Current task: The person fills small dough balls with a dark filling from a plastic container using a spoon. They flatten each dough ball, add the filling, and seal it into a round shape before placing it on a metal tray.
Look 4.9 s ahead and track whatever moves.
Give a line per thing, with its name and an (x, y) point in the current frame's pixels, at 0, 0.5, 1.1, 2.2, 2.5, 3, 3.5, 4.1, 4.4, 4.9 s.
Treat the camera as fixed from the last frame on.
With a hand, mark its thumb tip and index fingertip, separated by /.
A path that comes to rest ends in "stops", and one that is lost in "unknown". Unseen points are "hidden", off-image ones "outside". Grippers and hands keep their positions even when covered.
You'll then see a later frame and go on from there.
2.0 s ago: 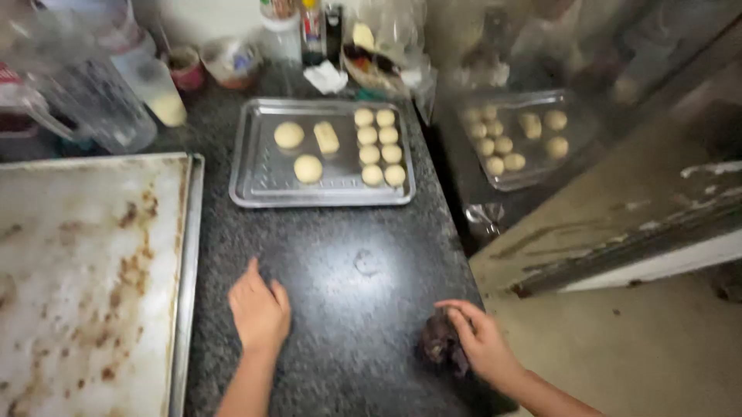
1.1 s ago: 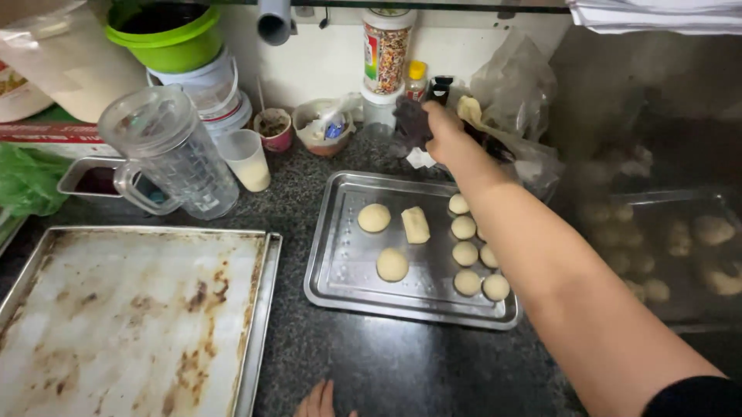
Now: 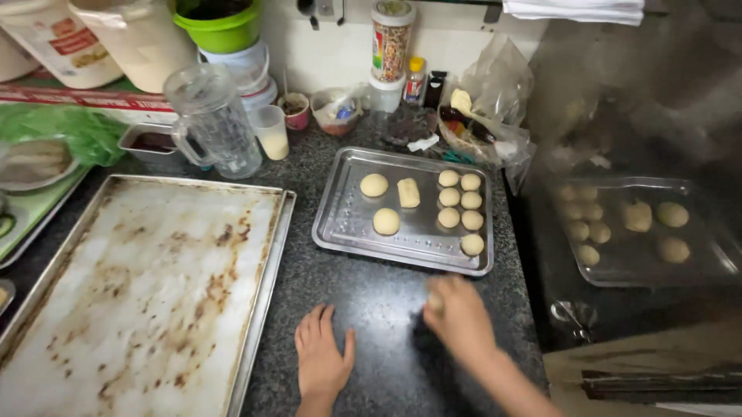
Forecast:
plastic container of chocolate chunks: hidden outside outside (388, 310) (388, 310) (398, 330) (412, 356) stops
small dough ball: (436, 303) hidden hidden (422, 391) outside outside outside (388, 415) outside outside
dark chocolate chunk: hidden hidden hidden hidden hidden hidden hidden (393, 416) outside outside
left hand: (350, 332)/(332, 308) outside outside (386, 365)/(409, 385) outside/(361, 404) outside/(383, 404) (368, 412)/(378, 402) (375, 405)/(394, 393) outside/(402, 403) outside/(406, 411)
right hand: (429, 309)/(428, 287) (410, 353)/(431, 318) (407, 349)/(425, 313) (427, 416)/(421, 416) outside (415, 376)/(402, 358) (382, 366)/(389, 350) outside/(396, 405) outside/(409, 394) outside

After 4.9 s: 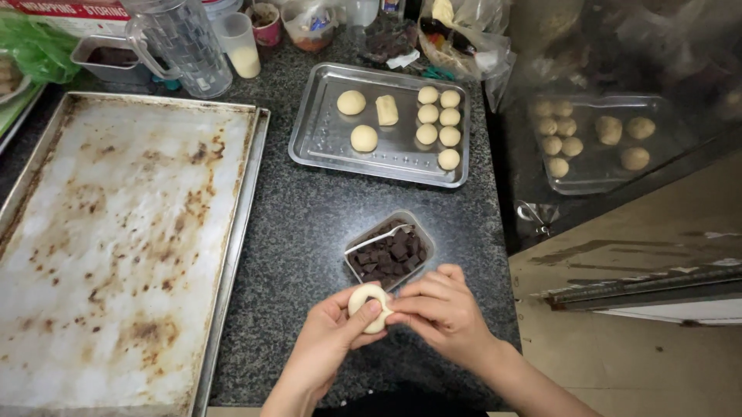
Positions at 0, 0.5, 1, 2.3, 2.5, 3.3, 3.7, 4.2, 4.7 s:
small dough ball: (370, 308) (367, 306) (376, 310) (378, 298) (377, 295) (375, 278) (370, 288) (362, 302) (315, 260)
left hand: (377, 307)/(383, 291) (376, 303)/(378, 278) (376, 305)/(381, 282) (355, 264)/(391, 315) (354, 260)/(394, 304) (340, 253)/(395, 269) (349, 244)/(372, 293) (372, 257)/(394, 309) (337, 259)/(317, 247)
right hand: (388, 319)/(388, 307) (382, 309)/(377, 301) (385, 311)/(382, 301) (379, 306)/(393, 303) (380, 303)/(376, 282) (383, 277)/(394, 280) (374, 281)/(378, 287) (365, 317)/(379, 300) (383, 289)/(399, 261)

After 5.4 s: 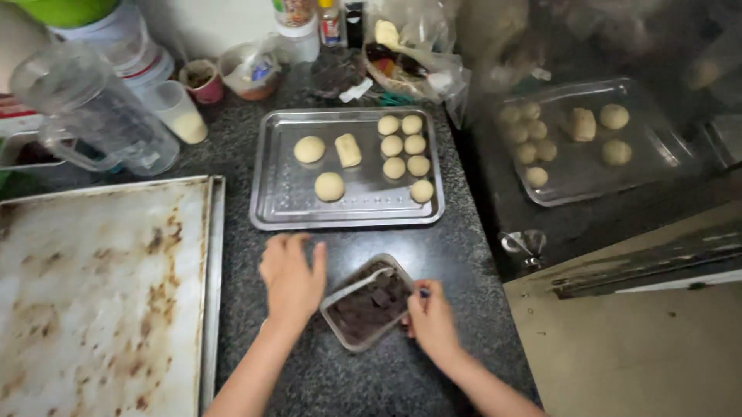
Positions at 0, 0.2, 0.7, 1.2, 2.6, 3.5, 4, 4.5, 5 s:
plastic container of chocolate chunks: (370, 303) (365, 283) (366, 280) (366, 280) (366, 270) (400, 327) stops
small dough ball: (422, 191) (422, 191) (425, 187) (358, 376) (360, 364) (359, 403) (346, 407) (371, 387) (367, 392)
dark chocolate chunk: hidden hidden hidden hidden hidden hidden (388, 349) (380, 390) (363, 394)
left hand: (321, 248)/(308, 235) (394, 219)/(388, 202) (434, 197)/(432, 186) (372, 382)/(364, 368) (363, 360)/(351, 343) (370, 411)/(356, 399) (334, 407)/(344, 389) (357, 380)/(374, 363) (367, 399)/(374, 367)
right hand: (414, 297)/(414, 289) (410, 284)/(408, 284) (424, 292)/(425, 291) (418, 296)/(431, 307) (391, 312)/(386, 301) (379, 361)/(366, 346) (383, 361)/(367, 346) (383, 408)/(375, 381) (389, 413)/(370, 362)

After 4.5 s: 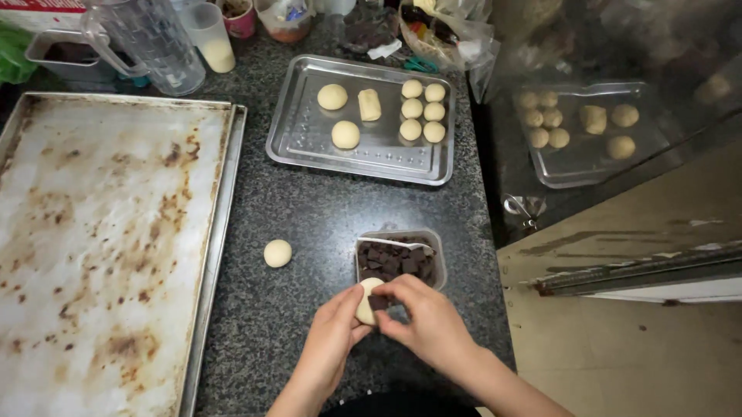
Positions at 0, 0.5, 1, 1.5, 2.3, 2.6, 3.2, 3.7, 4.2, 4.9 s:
small dough ball: (370, 301) (367, 300) (364, 304) (370, 304) (383, 274) (385, 282) (376, 288) (374, 274) (369, 290) (303, 222)
dark chocolate chunk: (378, 302) (363, 301) (364, 304) (372, 291) (384, 270) hidden hidden hidden hidden hidden
left hand: (358, 290)/(374, 283) (367, 301)/(375, 283) (363, 306)/(367, 279) (375, 303)/(361, 245) (371, 271)/(382, 248) (371, 265)/(394, 258) (369, 255)/(388, 291) (360, 245)/(384, 265) (357, 237)/(386, 296) (321, 222)/(311, 213)
right hand: (379, 317)/(375, 294) (386, 316)/(374, 272) (382, 317)/(375, 288) (377, 313)/(376, 299) (396, 290)/(394, 241) (391, 284)/(394, 283) (379, 297)/(385, 262) (380, 281)/(376, 255) (374, 293)/(378, 288) (404, 289)/(419, 282)

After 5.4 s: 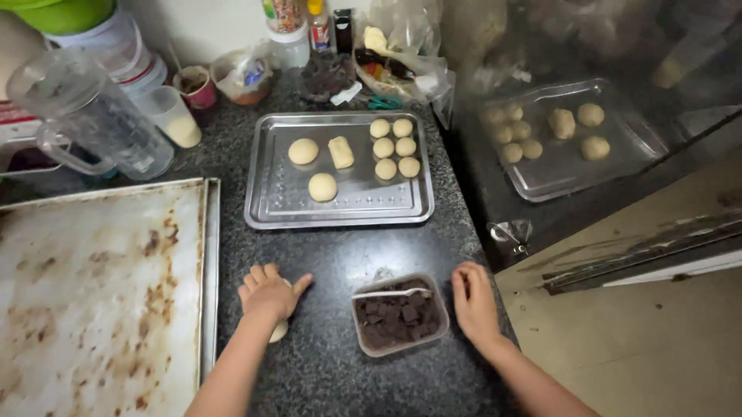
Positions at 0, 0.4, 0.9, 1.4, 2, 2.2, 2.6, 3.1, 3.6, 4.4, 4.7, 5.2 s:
small dough ball: (386, 169) (386, 169) (385, 178) (346, 391) (346, 388) (347, 388) (347, 386) (359, 390) (362, 376) (351, 389) (355, 394) (364, 388)
left hand: (310, 274)/(274, 270) (379, 193)/(378, 171) (394, 186)/(392, 170) (374, 376)/(333, 355) (389, 358)/(352, 319) (389, 352)/(350, 313) (351, 392)/(340, 373) (365, 393)/(355, 376) (368, 375)/(361, 362) (344, 377)/(352, 367) (347, 384)/(356, 373) (349, 383)/(359, 370)
right hand: (456, 275)/(455, 275) (446, 278)/(450, 263) (444, 278)/(452, 261) (443, 280)/(449, 264) (462, 286)/(463, 275) (455, 307)/(455, 295) (439, 318)/(431, 306) (430, 323)/(430, 305) (426, 325)/(432, 306) (413, 316)/(418, 302) (410, 300)/(418, 296) (414, 326)/(411, 305)

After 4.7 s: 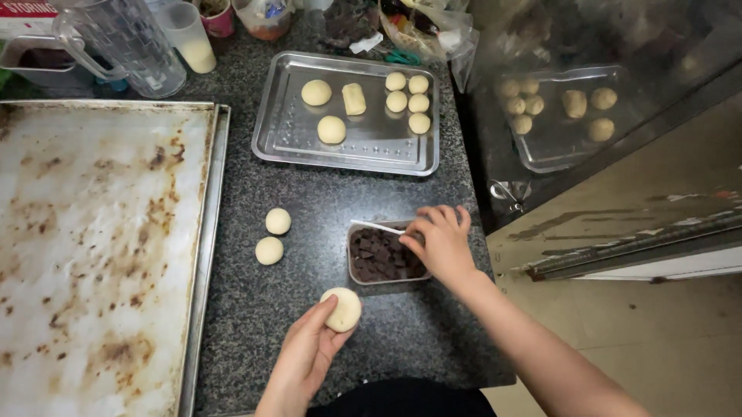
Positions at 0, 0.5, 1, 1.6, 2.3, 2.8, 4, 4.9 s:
small dough ball: (340, 309) (348, 305) (351, 299) (352, 299) (352, 306) (359, 302) (365, 294) (360, 300)
dark chocolate chunk: hidden (399, 255) (393, 256) (358, 300) (354, 307) (358, 303) hidden hidden
left hand: (333, 300)/(342, 294) (335, 298)/(345, 293) (328, 294)/(342, 287) (354, 296)/(358, 284) (352, 305)/(357, 284) (360, 309)/(359, 274) (357, 288)/(360, 267) (340, 270)/(375, 303)
right hand: (402, 240)/(410, 237) (401, 264)/(402, 246) (397, 268)/(400, 252) (363, 317)/(356, 277) (372, 324)/(361, 289) (365, 318)/(369, 277) (362, 306)/(366, 300) (361, 300)/(369, 298)

